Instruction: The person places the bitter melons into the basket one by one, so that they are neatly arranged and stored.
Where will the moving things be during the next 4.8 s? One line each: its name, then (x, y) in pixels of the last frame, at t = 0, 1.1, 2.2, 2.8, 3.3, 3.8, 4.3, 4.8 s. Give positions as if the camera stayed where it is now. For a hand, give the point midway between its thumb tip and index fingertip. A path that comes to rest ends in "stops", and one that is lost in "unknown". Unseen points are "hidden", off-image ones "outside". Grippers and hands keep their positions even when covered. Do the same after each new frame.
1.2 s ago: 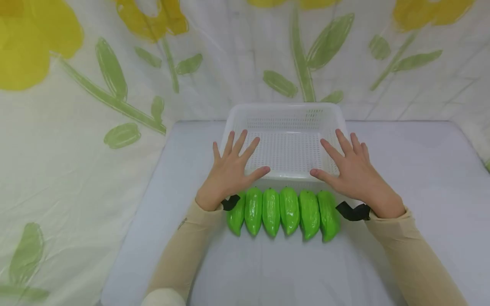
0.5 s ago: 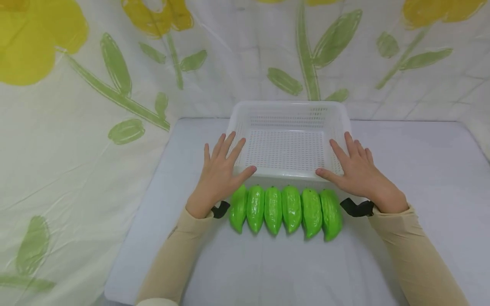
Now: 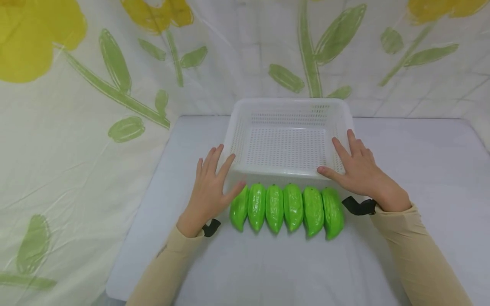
green bitter melon: (239, 207) (239, 207) (240, 207) (235, 205) (238, 195) (258, 164) (287, 142) (310, 128)
left hand: (235, 169) (240, 194) (242, 195) (236, 192) (240, 182) (260, 154) (292, 127) (316, 113)

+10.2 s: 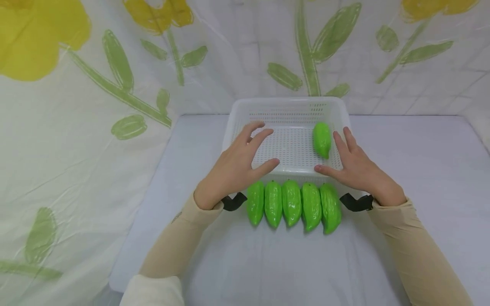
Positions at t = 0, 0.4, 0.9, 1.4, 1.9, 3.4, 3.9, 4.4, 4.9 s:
green bitter melon: (256, 203) (256, 203) (256, 203) (256, 203) (256, 202) (254, 204) (255, 207) (257, 199) (263, 183)
left hand: (272, 147) (263, 166) (259, 184) (258, 192) (259, 191) (258, 191) (259, 195) (264, 188) (268, 173)

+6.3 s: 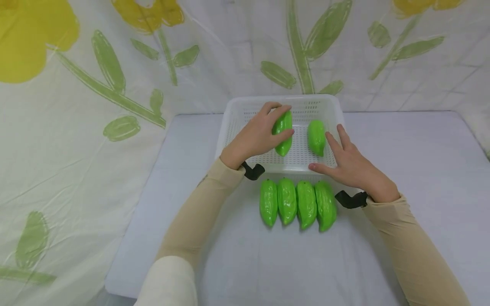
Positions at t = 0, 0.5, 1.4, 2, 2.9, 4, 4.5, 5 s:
green bitter melon: (283, 132) (290, 123) (301, 123) (304, 134) (303, 138) stops
left hand: (289, 119) (295, 109) (307, 111) (309, 123) (308, 127) (306, 124) (300, 111) (298, 104)

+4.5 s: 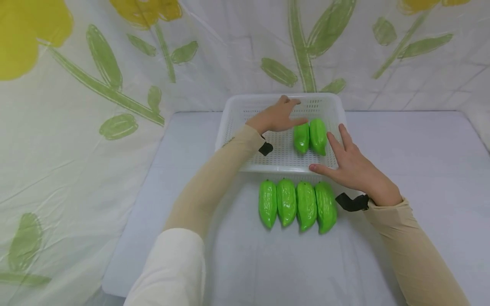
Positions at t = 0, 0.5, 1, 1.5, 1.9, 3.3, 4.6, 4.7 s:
left hand: (301, 110) (299, 103) (306, 107) (312, 132) (305, 148) (272, 194) stops

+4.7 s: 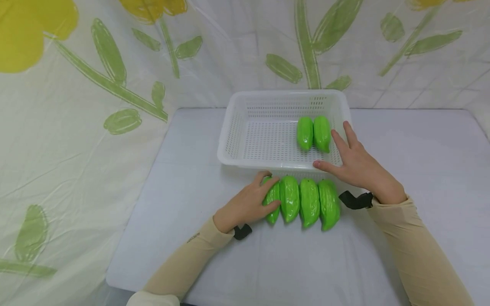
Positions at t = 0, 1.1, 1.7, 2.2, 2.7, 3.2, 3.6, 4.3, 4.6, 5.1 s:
green bitter melon: (272, 200) (268, 200) (270, 192) (274, 166) (279, 146) (282, 130) (286, 120) (288, 121) (289, 125) (290, 130)
left hand: (277, 190) (274, 189) (276, 181) (280, 155) (284, 135) (288, 118) (290, 109) (292, 111) (294, 116) (296, 121)

